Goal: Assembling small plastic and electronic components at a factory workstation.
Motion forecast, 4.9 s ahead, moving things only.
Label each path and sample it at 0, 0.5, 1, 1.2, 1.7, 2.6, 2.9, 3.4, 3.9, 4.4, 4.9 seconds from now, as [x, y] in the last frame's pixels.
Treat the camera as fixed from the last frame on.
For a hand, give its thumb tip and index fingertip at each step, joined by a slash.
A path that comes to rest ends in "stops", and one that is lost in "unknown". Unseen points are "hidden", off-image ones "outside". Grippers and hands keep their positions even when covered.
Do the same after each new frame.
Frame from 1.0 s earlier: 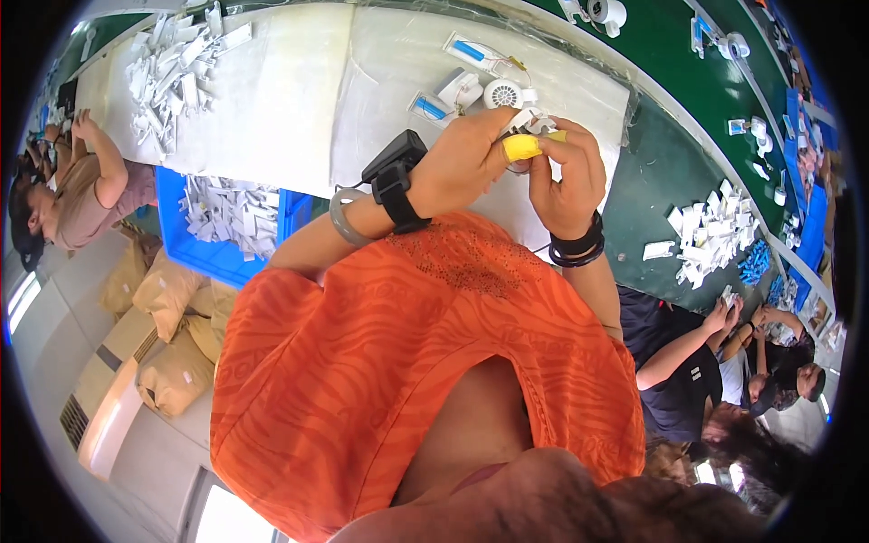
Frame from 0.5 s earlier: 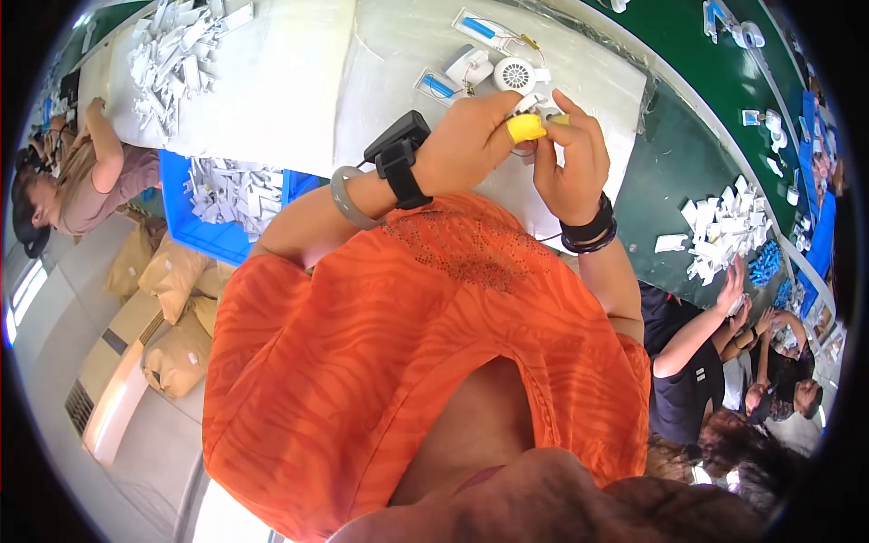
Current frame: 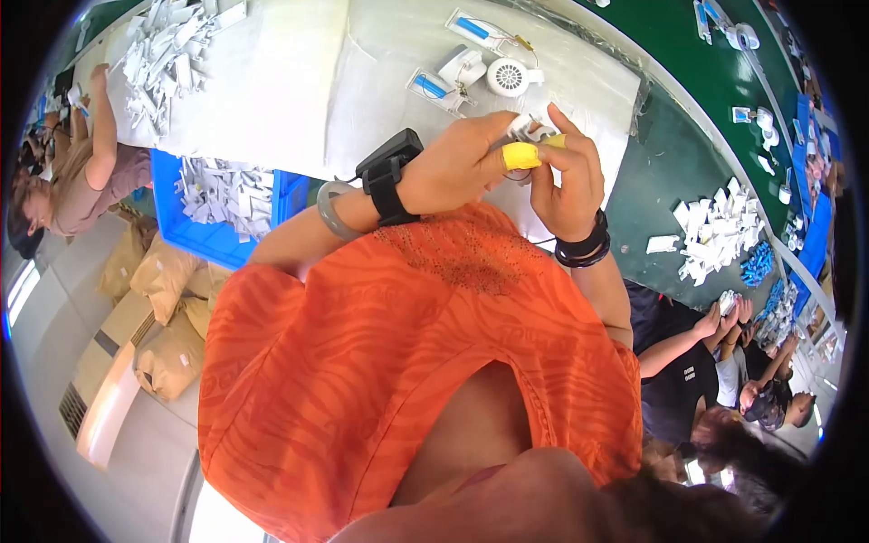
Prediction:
white mini fan assembly with blue battery: [532, 136] [522, 147] [501, 145] [521, 141] [560, 126] [483, 110] [314, 45] hidden outside hidden hidden
left hand: [515, 151]/[523, 148] [511, 158]/[526, 145] [495, 139]/[509, 137] [508, 142]/[520, 142] [467, 122]/[468, 115] [436, 117]/[443, 107] [370, 80]/[382, 74] outside outside outside outside
right hand: [531, 151]/[535, 146] [528, 160]/[529, 157] [514, 156]/[522, 143] [521, 146]/[524, 103] [534, 133]/[572, 85] [497, 124]/[533, 65] [425, 74]/outside outside outside outside outside

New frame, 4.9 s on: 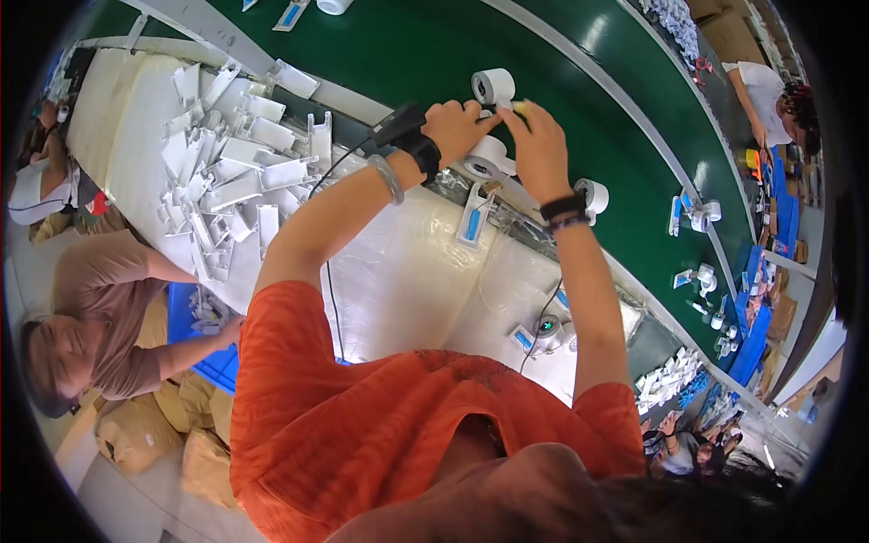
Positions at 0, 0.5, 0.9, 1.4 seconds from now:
white mini fan assembly with blue battery: [487, 95] [473, 120] [499, 211] [528, 303]
left hand: [468, 133]/[496, 116] [466, 136]/[475, 92] [469, 237]/[488, 190] [516, 300]/[529, 275]
right hand: [520, 133]/[514, 113] [491, 139]/[492, 99] [518, 257]/[506, 241] [544, 316]/[553, 302]

